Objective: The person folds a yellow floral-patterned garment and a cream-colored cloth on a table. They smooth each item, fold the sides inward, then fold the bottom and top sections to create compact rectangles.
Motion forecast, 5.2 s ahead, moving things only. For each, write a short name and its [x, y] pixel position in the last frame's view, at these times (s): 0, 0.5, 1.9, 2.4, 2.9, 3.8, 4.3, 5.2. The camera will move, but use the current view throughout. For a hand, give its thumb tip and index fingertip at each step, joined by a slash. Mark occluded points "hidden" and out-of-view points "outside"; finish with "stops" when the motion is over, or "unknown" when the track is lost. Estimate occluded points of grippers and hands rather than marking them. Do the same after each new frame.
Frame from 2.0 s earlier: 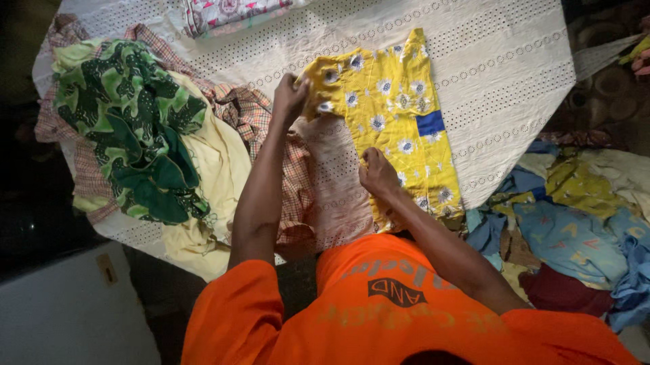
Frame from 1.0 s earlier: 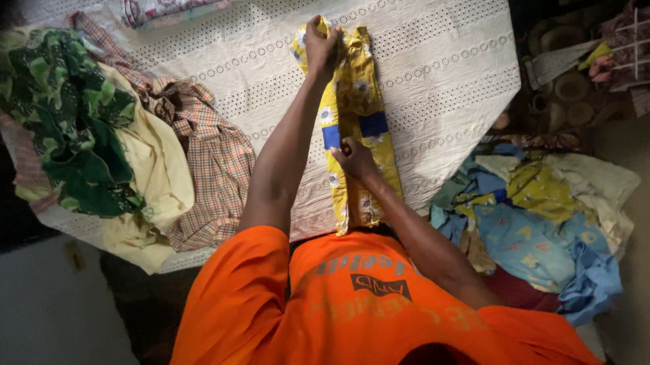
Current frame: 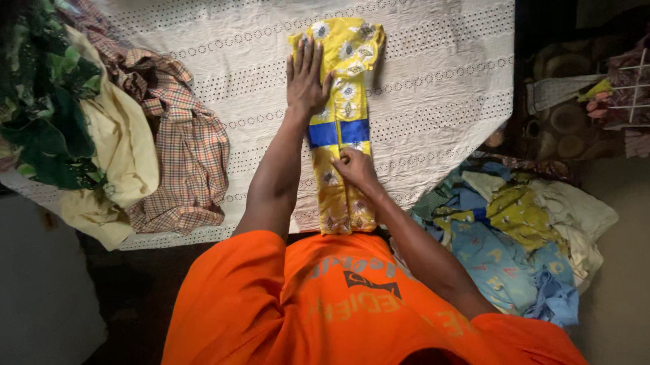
yellow floral garment with blue band: [340, 127] [348, 125] [345, 127] [355, 110] [373, 94] [357, 114] [357, 111] [360, 123]
left hand: [333, 71]/[317, 42] [330, 113]/[321, 92] [338, 203]/[326, 190] [362, 181]/[343, 166] [372, 173]/[354, 156] [367, 128]/[343, 111] [364, 128]/[340, 111] [359, 91]/[355, 74]
right hand: [333, 159]/[340, 162] [335, 160]/[342, 161] [361, 182]/[362, 176] [349, 179]/[329, 169] [354, 115]/[339, 99] [333, 79]/[317, 60] [323, 45]/[315, 17] [385, 37]/[394, 31]

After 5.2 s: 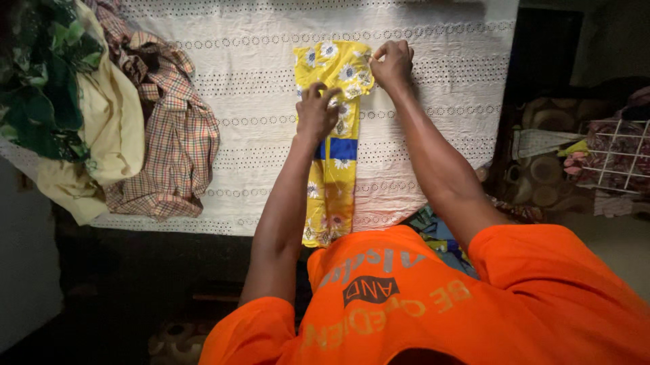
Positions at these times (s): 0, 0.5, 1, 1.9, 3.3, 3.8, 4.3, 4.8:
yellow floral garment with blue band: [336, 140] [330, 131] [330, 133] [322, 134] [320, 133] [318, 134] [319, 139] [324, 140]
left hand: [338, 109]/[336, 92] [345, 94]/[347, 83] [341, 91]/[339, 80] [301, 56]/[302, 69] [295, 52]/[294, 60] [288, 64]/[286, 56] [321, 80]/[314, 51] [307, 131]/[287, 117]
right hand: [371, 60]/[380, 56] [373, 52]/[379, 51] [374, 49]/[380, 47] [328, 102]/[339, 91] [340, 98]/[339, 89] [318, 98]/[313, 75] [320, 134]/[325, 106] [343, 157]/[345, 136]

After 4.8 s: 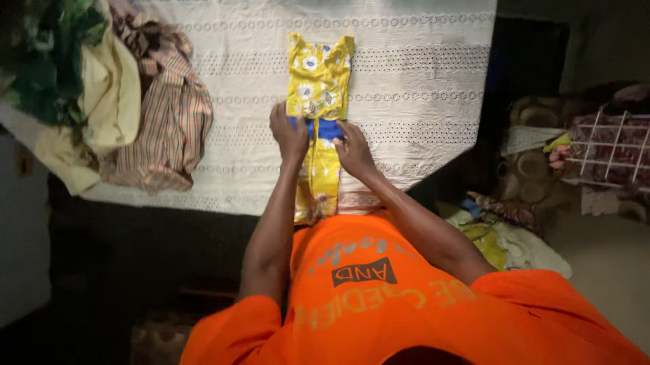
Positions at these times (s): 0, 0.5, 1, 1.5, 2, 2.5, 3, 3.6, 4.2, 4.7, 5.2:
yellow floral garment with blue band: [318, 126] [317, 132] [317, 119] [313, 116] [311, 117] [316, 98] [314, 103] [314, 102] [314, 98] [311, 97] [311, 102]
left hand: [302, 117]/[283, 104] [285, 171]/[280, 166] [291, 194]/[281, 185] [293, 201]/[286, 187] [294, 154]/[300, 152] [290, 108]/[291, 110] [288, 157]/[286, 148] [287, 147]/[285, 151] [293, 126]/[285, 118] [304, 140]/[297, 116] [298, 161]/[292, 133]
right hand: [336, 143]/[338, 122] [345, 166]/[345, 162] [334, 186]/[336, 185] [335, 195]/[343, 187] [350, 165]/[344, 161] [335, 113]/[337, 107] [335, 156]/[342, 151] [340, 154]/[346, 153] [339, 136]/[347, 129] [310, 135]/[324, 113] [312, 152]/[324, 125]

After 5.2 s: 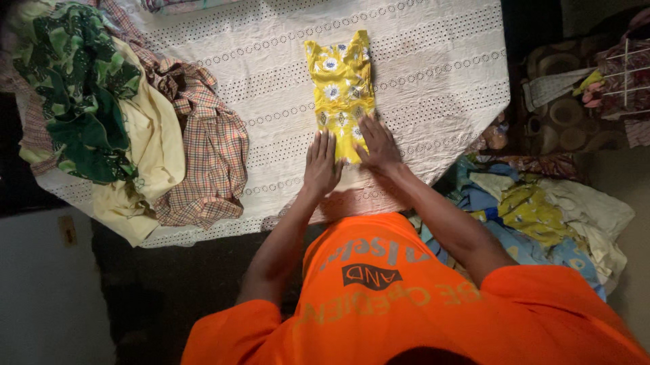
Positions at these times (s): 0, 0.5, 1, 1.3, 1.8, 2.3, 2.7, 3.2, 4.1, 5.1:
yellow floral garment with blue band: [343, 99] [343, 94] [351, 127] [351, 120] [351, 121] [349, 134] [345, 137] [348, 128] [332, 145] [326, 100]
left hand: [343, 159]/[331, 134] [337, 164]/[331, 142] [327, 169]/[326, 164] [322, 118]/[319, 113] [345, 142]/[340, 125] [342, 146]/[330, 123] [339, 145]/[314, 126] [330, 154]/[312, 153] [347, 195]/[341, 176] [298, 91]/[303, 87]
right hand: [355, 147]/[360, 118] [361, 147]/[355, 138] [377, 160]/[370, 143] [364, 109]/[372, 99] [353, 141]/[353, 125] [347, 144]/[362, 119] [345, 143]/[363, 117] [342, 163]/[352, 138] [353, 163]/[339, 162] [346, 77]/[338, 73]

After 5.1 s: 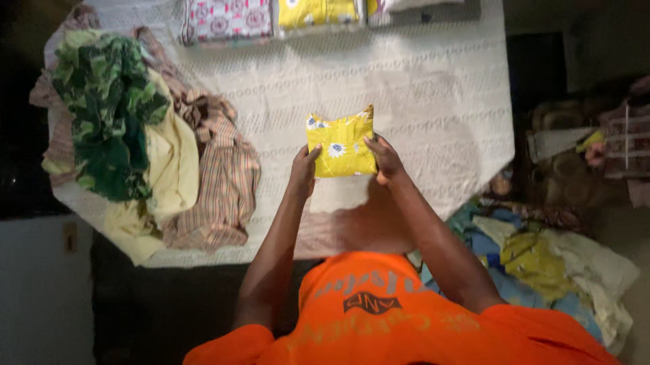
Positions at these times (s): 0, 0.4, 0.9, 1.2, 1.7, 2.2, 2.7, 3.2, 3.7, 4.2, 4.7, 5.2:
yellow floral garment with blue band: [341, 145] [338, 45] outside outside [314, 10] [314, 10] [314, 10] [314, 10] [314, 10] [314, 10] [314, 10] hidden
cream-colored cloth: [169, 167] [169, 167] [169, 167] [169, 167] [169, 167] [169, 167] [169, 167] [169, 167] [208, 167] [203, 175] [230, 187] [255, 223]
left hand: [319, 146]/[324, 141] [317, 40]/[319, 41] outside outside [283, 57]/[286, 56] [295, 194]/[293, 190] [268, 248]/[258, 244] [275, 246]/[269, 239] [268, 244]/[266, 241] [212, 232]/[171, 228] [174, 238]/[160, 228] [260, 297]/[242, 270]
right hand: [366, 138]/[359, 132] [361, 38]/[362, 23] outside outside [347, 56]/[353, 44] [312, 202]/[310, 197] [303, 231]/[303, 225] [239, 233]/[234, 223] [200, 206]/[191, 201] [202, 180]/[196, 179] [219, 226]/[211, 219] [261, 272]/[256, 249]

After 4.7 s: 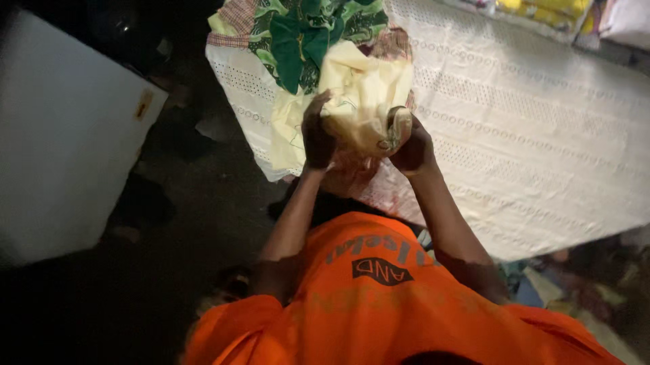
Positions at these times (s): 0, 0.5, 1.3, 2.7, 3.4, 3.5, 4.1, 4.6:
cream-colored cloth: [361, 101] [367, 150] [497, 236] [479, 221] [426, 233] [428, 242] [426, 264] [434, 241]
left hand: [331, 114]/[329, 97] [404, 211]/[413, 176] [456, 231]/[457, 217] [432, 165]/[439, 169] [453, 214]/[461, 217] [452, 221]/[460, 223] [462, 229]/[469, 227] [456, 216]/[452, 216]
right hand: [400, 123]/[389, 114] [388, 191]/[392, 168] [586, 268]/[581, 246] [610, 251]/[627, 252] [469, 280]/[508, 235] [471, 289]/[497, 239] [454, 276]/[460, 244] [503, 243]/[507, 240]

